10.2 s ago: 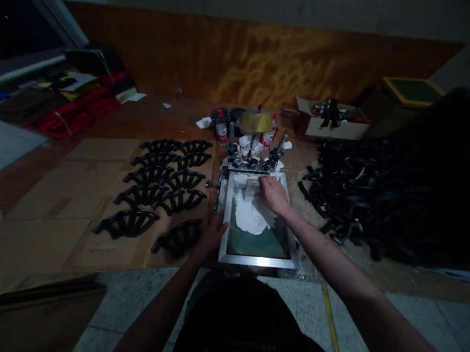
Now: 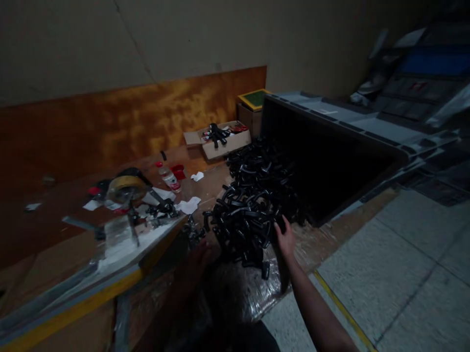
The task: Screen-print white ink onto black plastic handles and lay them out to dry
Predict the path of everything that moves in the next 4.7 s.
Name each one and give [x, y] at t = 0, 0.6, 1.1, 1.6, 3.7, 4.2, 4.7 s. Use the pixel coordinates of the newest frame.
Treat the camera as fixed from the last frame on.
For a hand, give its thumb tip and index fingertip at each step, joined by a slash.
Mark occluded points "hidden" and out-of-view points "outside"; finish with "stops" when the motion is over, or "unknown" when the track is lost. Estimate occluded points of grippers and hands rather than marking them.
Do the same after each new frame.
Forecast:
aluminium screen-printing frame with yellow edge: [117, 274] [117, 274] [117, 274] [171, 291] [174, 236] [181, 231] [191, 282]
black plastic handle: hidden [257, 219] [161, 302] hidden outside outside outside
black plastic handle: hidden hidden hidden hidden [202, 259] [169, 286] hidden
left hand: [208, 253]/[211, 247] [132, 331]/[143, 317] outside/[31, 335] outside/[98, 325] outside [36, 336]/[62, 331] [75, 346]/[100, 319]
right hand: [278, 225]/[283, 219] [255, 218]/[258, 215] [171, 296]/[160, 299] [193, 240]/[197, 236] [207, 266]/[202, 268] [178, 277]/[175, 273] [194, 242]/[195, 242]

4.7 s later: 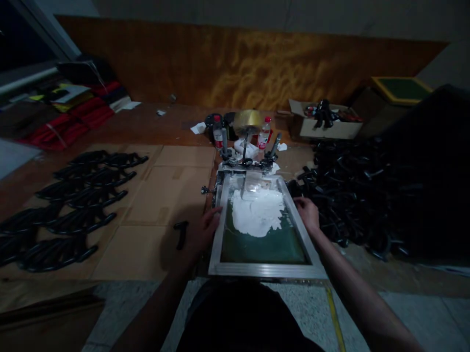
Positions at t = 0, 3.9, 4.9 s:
aluminium screen-printing frame with yellow edge: [260, 225] [255, 224] [269, 185]
small flat grey squeegee: [252, 186] [243, 223] hidden
left hand: [217, 213]/[221, 208] [223, 225]/[221, 215] [236, 211]/[244, 220]
right hand: [288, 199]/[282, 200] [254, 227]/[248, 225] [246, 224]/[247, 221]

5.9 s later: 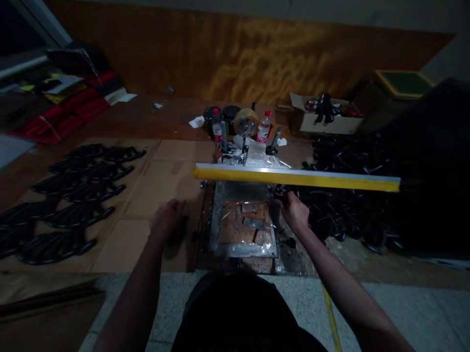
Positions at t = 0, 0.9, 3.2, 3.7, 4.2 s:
aluminium screen-printing frame with yellow edge: [270, 178] [261, 214] [274, 177] [274, 177] [261, 216]
black plastic handle: [283, 198] hidden [145, 243] [147, 241] [150, 240]
black plastic handle: hidden hidden [279, 197] [246, 214] hidden
left hand: [183, 201]/[180, 210] [213, 206]/[221, 207] [162, 236]/[162, 238] [179, 207]/[180, 215] [215, 206]/[222, 205]
right hand: [277, 201]/[282, 200] [287, 199]/[283, 202] [283, 205]/[278, 197] [257, 214]/[250, 210] [288, 196]/[284, 191]

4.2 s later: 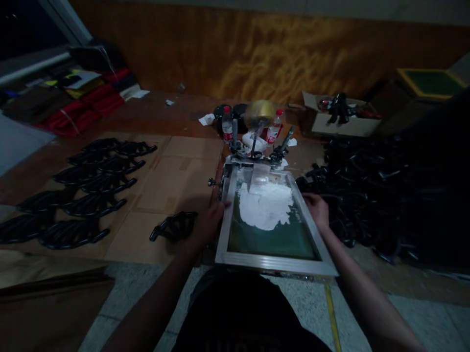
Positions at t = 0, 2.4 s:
aluminium screen-printing frame with yellow edge: [268, 217] [273, 178]
right hand: [297, 198]/[293, 193] [317, 201]/[313, 198]

